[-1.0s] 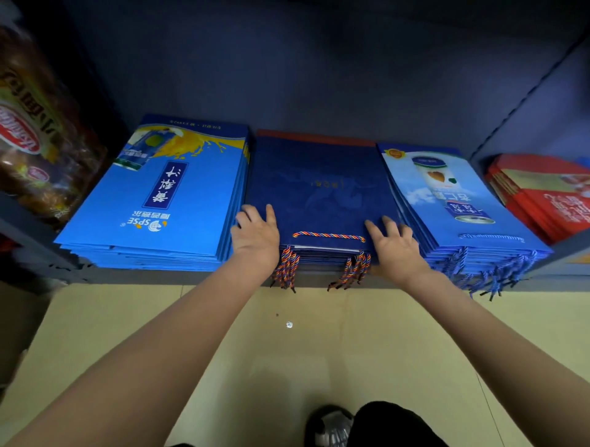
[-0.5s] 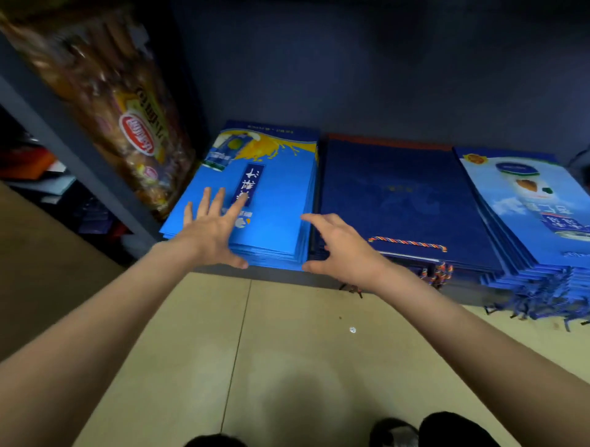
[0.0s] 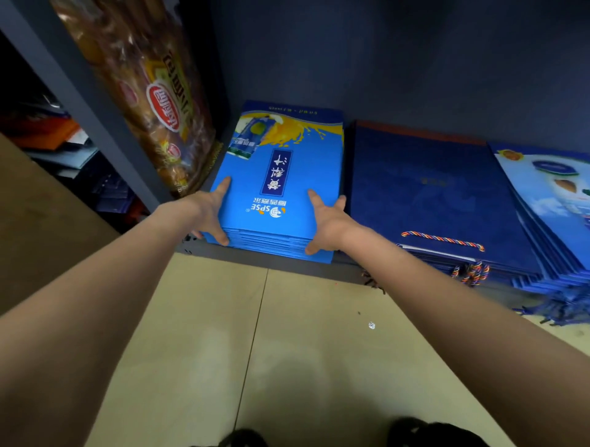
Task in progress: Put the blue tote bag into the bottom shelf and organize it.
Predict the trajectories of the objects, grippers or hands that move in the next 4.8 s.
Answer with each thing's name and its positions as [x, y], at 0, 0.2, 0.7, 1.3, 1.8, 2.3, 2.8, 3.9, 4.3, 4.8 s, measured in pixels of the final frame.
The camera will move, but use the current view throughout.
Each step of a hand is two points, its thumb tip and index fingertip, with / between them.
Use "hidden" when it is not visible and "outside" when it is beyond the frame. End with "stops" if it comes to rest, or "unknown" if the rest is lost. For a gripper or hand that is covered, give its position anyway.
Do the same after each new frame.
stack of bright blue juice-print bags: [281, 177] [282, 177] [281, 178] [268, 171] stops
stack of light blue almond-drink bags: [560, 212] [560, 212] [560, 212] [560, 212] [560, 212] [570, 215] [563, 216] [573, 217] [578, 218] [588, 219]
left hand: [224, 245]/[230, 173] [219, 246]/[231, 176] [215, 244]/[230, 173] [272, 235]/[281, 179] [508, 261]/[508, 222] [569, 289]/[572, 219] [546, 285]/[555, 218] [534, 281]/[553, 218] [557, 290]/[552, 221] [563, 285]/[556, 222]
right hand: [309, 252]/[311, 185] [307, 256]/[310, 185] [309, 257]/[309, 187] [382, 267]/[376, 210] outside outside outside outside outside outside

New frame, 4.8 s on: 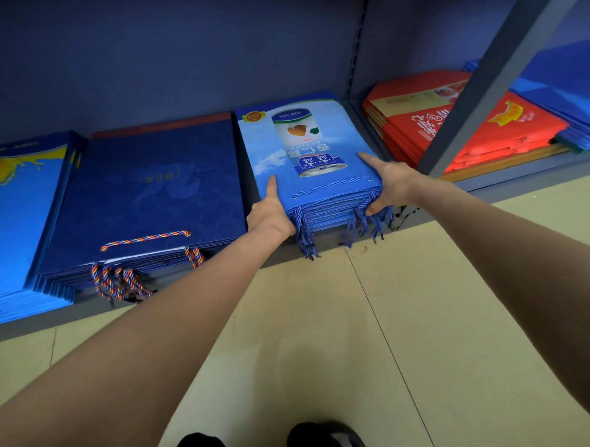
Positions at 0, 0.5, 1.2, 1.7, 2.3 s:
left hand: [289, 228]/[269, 173] [287, 233]/[272, 170] [257, 221]/[251, 171] [126, 264]/[125, 231] [124, 268]/[123, 216]
right hand: [364, 215]/[361, 149] [373, 222]/[359, 152] [322, 216]/[314, 157] [239, 237]/[226, 200] [238, 246]/[212, 191]

